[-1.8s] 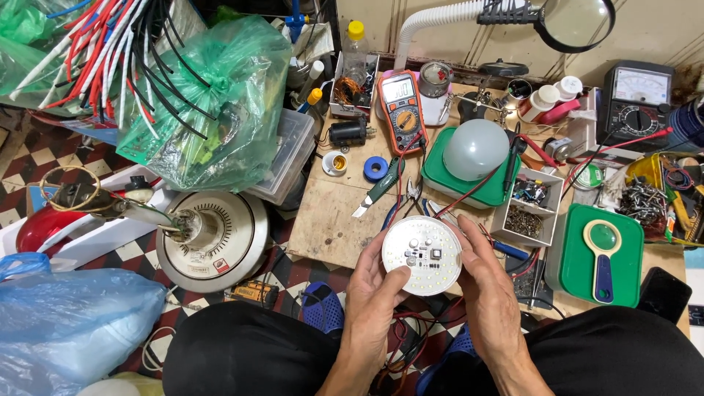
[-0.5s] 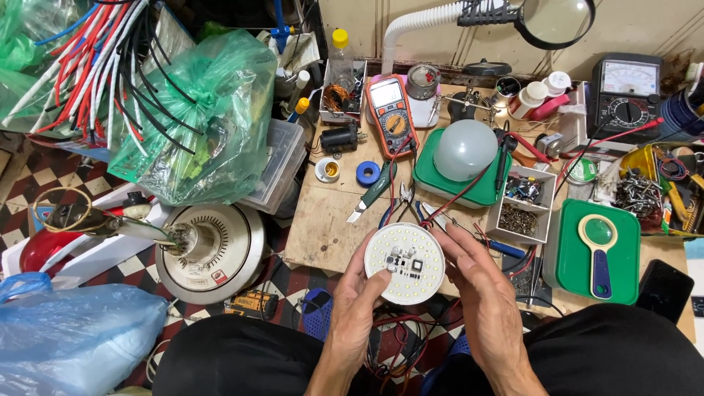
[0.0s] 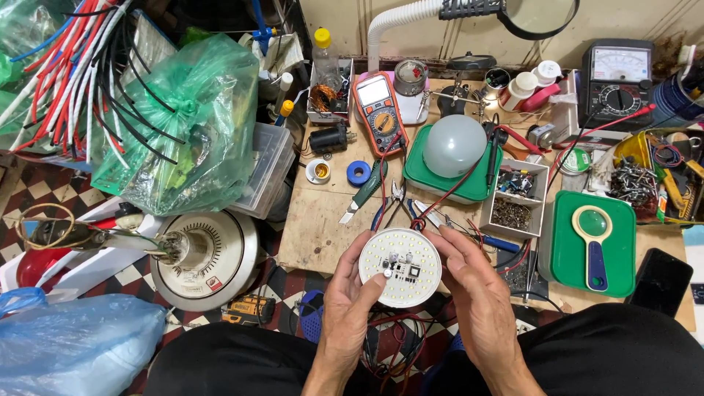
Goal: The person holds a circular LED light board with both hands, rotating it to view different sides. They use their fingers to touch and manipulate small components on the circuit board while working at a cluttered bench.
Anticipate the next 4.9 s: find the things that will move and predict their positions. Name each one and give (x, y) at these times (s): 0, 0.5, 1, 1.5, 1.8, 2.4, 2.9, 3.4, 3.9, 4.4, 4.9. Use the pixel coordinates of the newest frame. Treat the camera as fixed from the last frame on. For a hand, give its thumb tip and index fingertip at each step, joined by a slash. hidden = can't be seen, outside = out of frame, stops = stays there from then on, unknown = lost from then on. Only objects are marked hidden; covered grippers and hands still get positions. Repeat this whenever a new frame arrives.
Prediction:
round white LED light board in bulb housing: (399, 267) (395, 262) (396, 259) (394, 260) (394, 261) (397, 262) (394, 259) (398, 259) (405, 238) (432, 217) (428, 225)
left hand: (382, 275)/(369, 234) (379, 269)/(366, 236) (379, 267)/(367, 233) (377, 266)/(366, 233) (376, 268)/(366, 234) (380, 269)/(367, 232) (376, 266)/(366, 232) (379, 265)/(370, 229) (389, 241)/(373, 217) (431, 216)/(406, 195) (421, 217)/(421, 201)
right hand: (453, 259)/(440, 229) (434, 265)/(433, 231) (434, 265)/(430, 234) (433, 266)/(430, 234) (430, 268)/(429, 234) (430, 268)/(431, 235) (427, 267)/(427, 235) (429, 268)/(431, 234) (429, 257)/(444, 222) (468, 244)/(465, 230) (455, 235)/(449, 229)

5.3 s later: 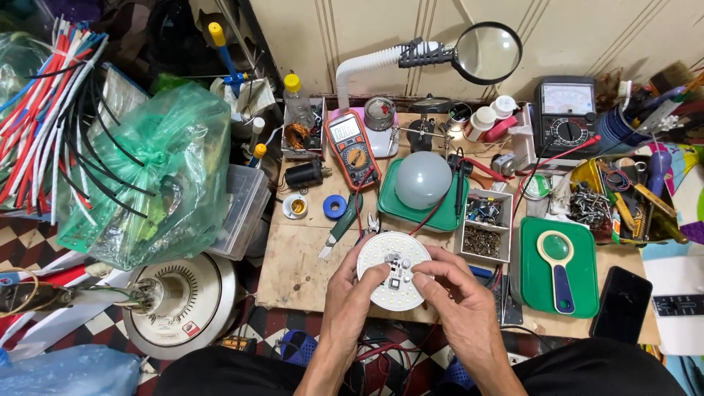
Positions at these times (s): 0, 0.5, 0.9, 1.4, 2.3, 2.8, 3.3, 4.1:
round white LED light board in bulb housing: (394, 271) (397, 273) (393, 273) (389, 280) (381, 285) (386, 285) (388, 284) (396, 284)
left hand: (385, 267)/(378, 233) (389, 272)/(374, 234) (389, 280)/(371, 238) (384, 290)/(365, 250) (364, 291)/(362, 250) (367, 285)/(376, 250) (377, 285)/(363, 250) (384, 282)/(369, 251)
right hand: (418, 280)/(412, 273) (418, 292)/(411, 283) (415, 296)/(412, 282) (410, 301)/(412, 288) (396, 319)/(409, 306) (390, 319)/(399, 292) (410, 300)/(417, 286) (415, 297)/(412, 284)

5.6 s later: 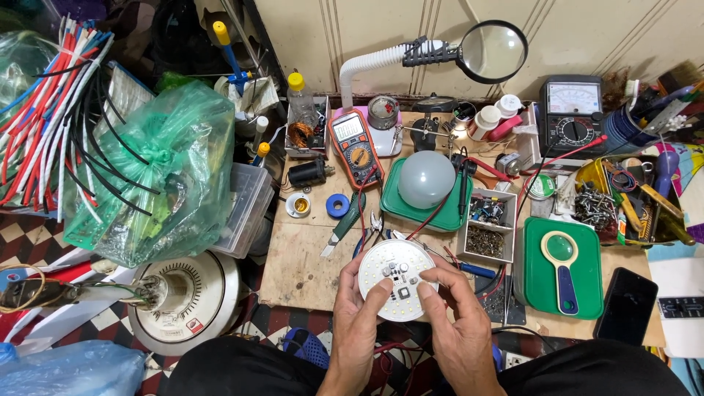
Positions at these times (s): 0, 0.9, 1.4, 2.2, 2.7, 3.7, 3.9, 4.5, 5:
left hand: (386, 281)/(370, 253) (383, 279)/(366, 251) (384, 280)/(368, 251) (384, 280)/(366, 251) (378, 281)/(367, 255) (373, 286)/(367, 254) stops
right hand: (426, 290)/(421, 275) (427, 293)/(427, 263) stops

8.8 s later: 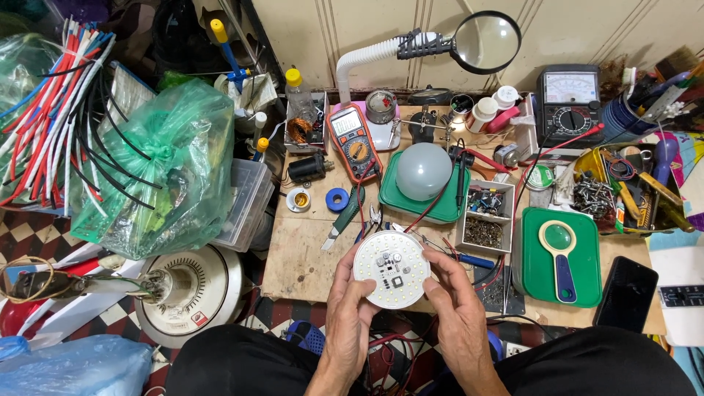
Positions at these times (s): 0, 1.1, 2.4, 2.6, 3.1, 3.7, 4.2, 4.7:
left hand: (370, 280)/(361, 246) (370, 280)/(359, 246) (381, 285)/(362, 243) (383, 284)/(362, 243) stops

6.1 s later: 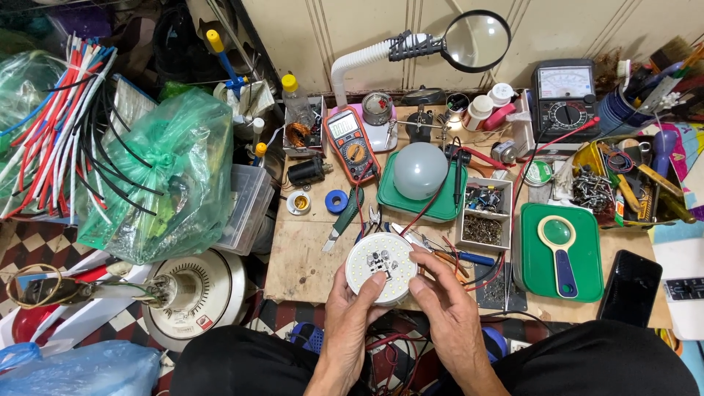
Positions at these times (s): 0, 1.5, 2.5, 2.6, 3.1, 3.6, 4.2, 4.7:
round white LED light board in bulb housing: (382, 268) (390, 276) (394, 279) (393, 279) (387, 276) (383, 275) (379, 275) (375, 277)
left hand: (380, 275)/(366, 252) (389, 290)/(360, 251) (394, 296)/(361, 258) (394, 298)/(360, 258) (383, 289)/(354, 252) (378, 286)/(353, 251) (375, 288)/(350, 253) (378, 281)/(349, 247)
right hand: (414, 284)/(410, 257) (412, 285)/(410, 275) (419, 286)/(415, 278) (420, 286)/(415, 278) (421, 286)/(419, 260) (418, 288)/(418, 252) (411, 285)/(409, 253) (396, 296)/(403, 250)

